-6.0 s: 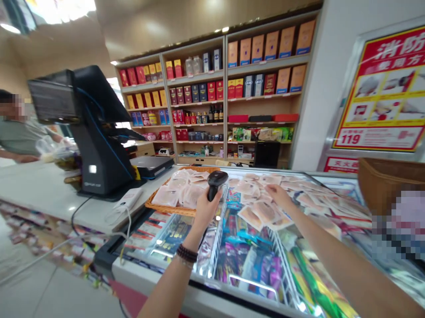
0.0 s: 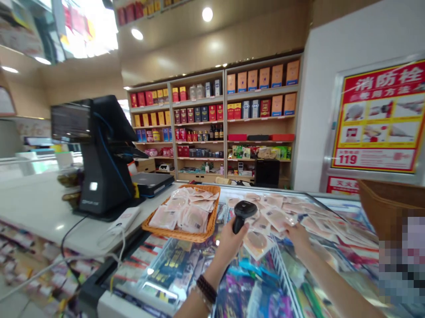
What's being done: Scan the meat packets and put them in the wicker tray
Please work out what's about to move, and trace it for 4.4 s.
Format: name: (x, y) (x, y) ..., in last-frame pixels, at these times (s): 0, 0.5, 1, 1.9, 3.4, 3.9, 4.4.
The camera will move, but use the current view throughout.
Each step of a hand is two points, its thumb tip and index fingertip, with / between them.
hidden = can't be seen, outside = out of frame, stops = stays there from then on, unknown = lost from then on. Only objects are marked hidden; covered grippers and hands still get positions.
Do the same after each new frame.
black handheld barcode scanner: (243, 213) (187, 199) (168, 210) (246, 209) (256, 220) (249, 214) (196, 201)
sliced meat packet: hidden (230, 190) (201, 195) hidden hidden hidden hidden
sliced meat packet: hidden hidden hidden (264, 219) (267, 205) (268, 207) (241, 193)
left hand: (250, 222)/(243, 227) (193, 206)/(188, 212) (176, 216)/(172, 224) (253, 216)/(246, 222) (265, 231)/(256, 236) (257, 224)/(250, 228) (203, 208)/(197, 214)

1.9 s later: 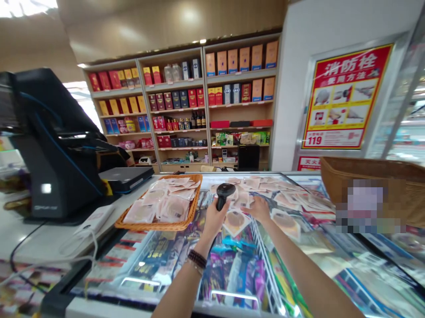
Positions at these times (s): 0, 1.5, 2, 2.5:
black handheld barcode scanner: (224, 193) (234, 203) (227, 198) (172, 192)
sliced meat packet: (244, 201) (245, 187) (246, 189) (222, 179)
left hand: (231, 199)/(225, 206) (241, 212)/(234, 217) (234, 206)/(229, 210) (180, 198)/(176, 205)
right hand: (243, 207)/(250, 198) (253, 193)/(254, 196) (253, 195)/(255, 197) (227, 181)/(229, 183)

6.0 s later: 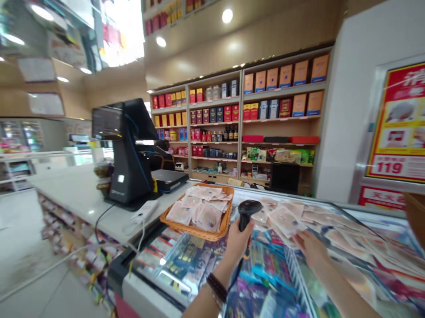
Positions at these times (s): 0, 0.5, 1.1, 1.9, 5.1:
black handheld barcode scanner: (248, 211) (187, 199) (193, 204) (264, 220) (250, 207)
sliced meat packet: (286, 221) (234, 195) hidden hidden hidden
left hand: (258, 218)/(250, 225) (195, 205)/(190, 214) (200, 212)/(195, 221) (274, 227)/(264, 234) (258, 216)/(250, 222)
right hand: (293, 228)/(303, 232) (239, 198)/(246, 199) (246, 211)/(244, 208) (289, 223)/(291, 231) unknown

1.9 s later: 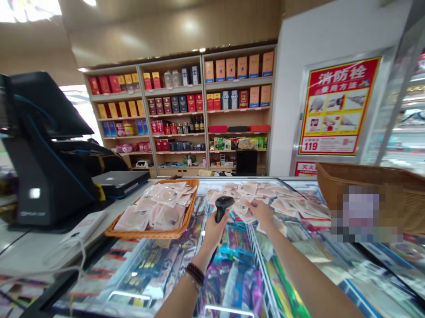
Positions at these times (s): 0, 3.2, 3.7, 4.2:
black handheld barcode scanner: (223, 206) (209, 197) (227, 207) (226, 207)
sliced meat packet: hidden hidden (260, 201) (244, 208)
left hand: (231, 210)/(224, 218) (215, 204)/(210, 211) (235, 215)/(228, 221) (233, 213)/(227, 221)

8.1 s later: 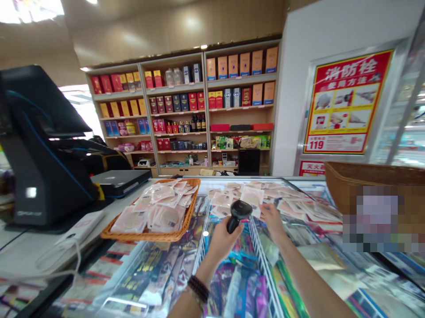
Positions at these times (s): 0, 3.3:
right hand: (256, 204)/(263, 207) (229, 198)/(231, 199)

